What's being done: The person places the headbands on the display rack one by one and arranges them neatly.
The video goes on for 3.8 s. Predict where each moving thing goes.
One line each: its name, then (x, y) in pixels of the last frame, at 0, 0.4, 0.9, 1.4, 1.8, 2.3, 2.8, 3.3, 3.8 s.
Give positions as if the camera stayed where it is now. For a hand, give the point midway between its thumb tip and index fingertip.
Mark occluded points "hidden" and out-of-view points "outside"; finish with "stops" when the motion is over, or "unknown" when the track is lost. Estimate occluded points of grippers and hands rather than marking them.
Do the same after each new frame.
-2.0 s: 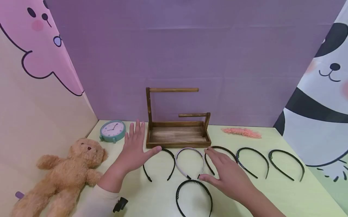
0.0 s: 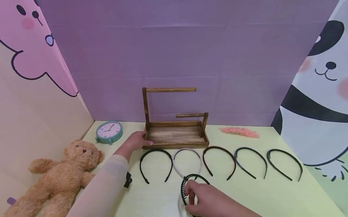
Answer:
black toothed headband: (195, 192) (188, 176) (177, 144) (174, 124) (181, 123) (191, 124) (203, 125) stops
right hand: (193, 199) (195, 181) (188, 154) (185, 133) (190, 129) (199, 129) (209, 130) (212, 130) (235, 130)

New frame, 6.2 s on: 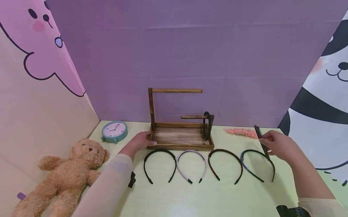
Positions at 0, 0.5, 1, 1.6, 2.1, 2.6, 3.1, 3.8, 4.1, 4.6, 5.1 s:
dark gray headband: (262, 142) (234, 129) (196, 131) (177, 129) (188, 122) (196, 123) stops
right hand: (263, 140) (244, 133) (213, 139) (190, 137) (197, 129) (201, 128) (202, 129) (223, 137) (236, 141) (250, 160) (251, 159)

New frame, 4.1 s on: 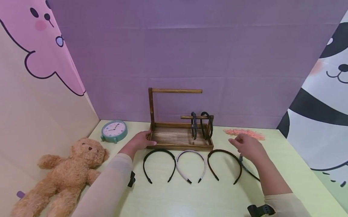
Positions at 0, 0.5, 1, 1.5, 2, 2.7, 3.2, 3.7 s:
blue patterned headband: (252, 166) (252, 165) (254, 167) (254, 165) (242, 143) (229, 110) (219, 97) (203, 92)
right hand: (235, 142) (249, 160) (250, 160) (249, 158) (245, 140) (235, 114) (227, 103) (213, 98)

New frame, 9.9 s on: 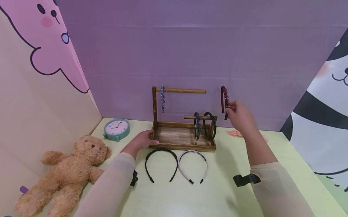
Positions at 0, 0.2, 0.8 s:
reddish-brown headband: (225, 102) (221, 95) (199, 91)
right hand: (231, 106) (228, 101) (208, 99)

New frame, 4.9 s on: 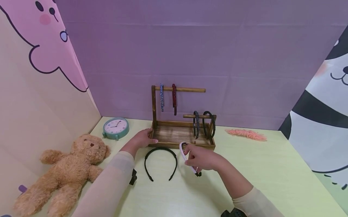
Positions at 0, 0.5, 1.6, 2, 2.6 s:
pale pink headband: (190, 159) (186, 145) (225, 93) (213, 89) (192, 92)
right hand: (191, 157) (196, 149) (224, 105) (217, 102) (200, 105)

